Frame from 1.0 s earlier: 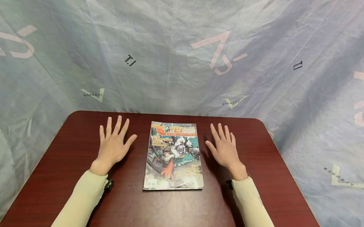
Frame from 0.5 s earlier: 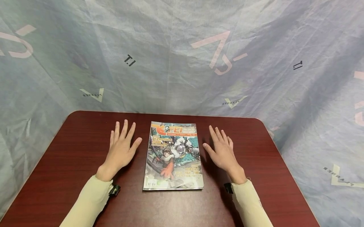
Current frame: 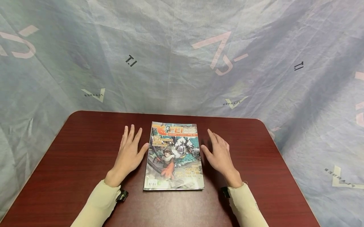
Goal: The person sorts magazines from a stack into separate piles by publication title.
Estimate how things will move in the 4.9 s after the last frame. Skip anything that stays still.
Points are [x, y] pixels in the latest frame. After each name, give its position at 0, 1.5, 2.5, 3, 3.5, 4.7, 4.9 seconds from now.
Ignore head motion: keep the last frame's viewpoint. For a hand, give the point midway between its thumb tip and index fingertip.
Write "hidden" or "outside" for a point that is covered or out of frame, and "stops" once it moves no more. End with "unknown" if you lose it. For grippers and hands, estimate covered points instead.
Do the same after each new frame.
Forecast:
left hand: [145, 136] [152, 147] [152, 149] [152, 149] [153, 149] [154, 149] [156, 148]
right hand: [206, 138] [198, 148] [197, 151] [197, 151] [197, 151] [200, 152] [202, 151]

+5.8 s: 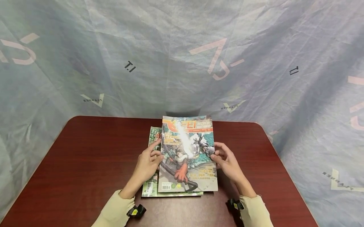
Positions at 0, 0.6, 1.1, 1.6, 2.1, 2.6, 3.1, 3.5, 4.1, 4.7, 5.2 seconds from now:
orange-titled FEI magazine: [187, 153] [196, 155] [207, 160] [221, 161] [227, 159] stops
left hand: [163, 148] [171, 150] [183, 153] [195, 154] [202, 152] [204, 154] [208, 155] [211, 157] [212, 160] [208, 159] [190, 157]
right hand: [212, 150] [221, 153] [231, 157] [243, 159] [249, 158] [250, 156] [250, 155] [251, 157] [250, 157] [249, 156] [247, 152]

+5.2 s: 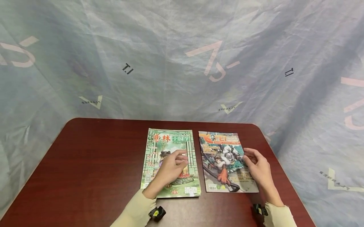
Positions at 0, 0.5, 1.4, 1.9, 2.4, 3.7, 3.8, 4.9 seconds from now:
left hand: [188, 157] [172, 155] [152, 151] [145, 153] [148, 155] [150, 160] [150, 160] [151, 157]
right hand: [244, 153] [232, 153] [212, 158] [202, 158] [196, 158] [195, 165] stops

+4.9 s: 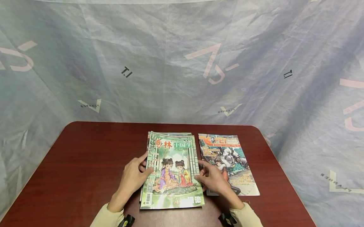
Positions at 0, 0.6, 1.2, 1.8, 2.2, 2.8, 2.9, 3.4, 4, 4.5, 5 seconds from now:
green magazine with two girls on the cover: [172, 171] [172, 169] [172, 168] [172, 166] [173, 167] [169, 161] [167, 161] [158, 159] [142, 157] [131, 157] [119, 158]
left hand: [151, 160] [150, 160] [149, 159] [149, 158] [150, 159] [144, 153] [142, 153] [134, 151] [118, 149] [107, 148] [94, 149]
right hand: [196, 169] [197, 168] [198, 166] [198, 162] [199, 163] [195, 156] [194, 156] [185, 155] [167, 152] [156, 153] [144, 155]

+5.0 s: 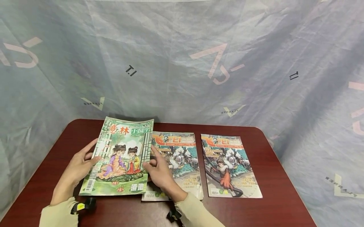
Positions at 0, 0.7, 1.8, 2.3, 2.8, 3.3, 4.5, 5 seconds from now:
green magazine with two girls on the cover: [122, 156] [114, 159] [112, 163] stops
left hand: [97, 147] [90, 149] [87, 154] [86, 155] [86, 155] [86, 155] [106, 145] [126, 148]
right hand: [147, 154] [141, 157] [135, 168] [136, 166] [135, 167] [136, 168] [148, 155] [166, 157]

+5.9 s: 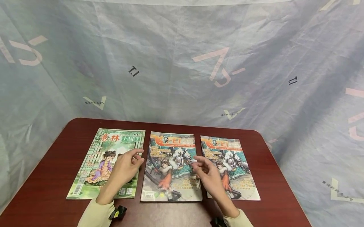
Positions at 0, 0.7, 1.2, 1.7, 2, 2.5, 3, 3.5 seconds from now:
left hand: [144, 155] [146, 160] [148, 163] [148, 163] [149, 165] [151, 165] stops
right hand: [194, 162] [197, 163] [194, 165] [196, 168] [195, 171] [196, 171] stops

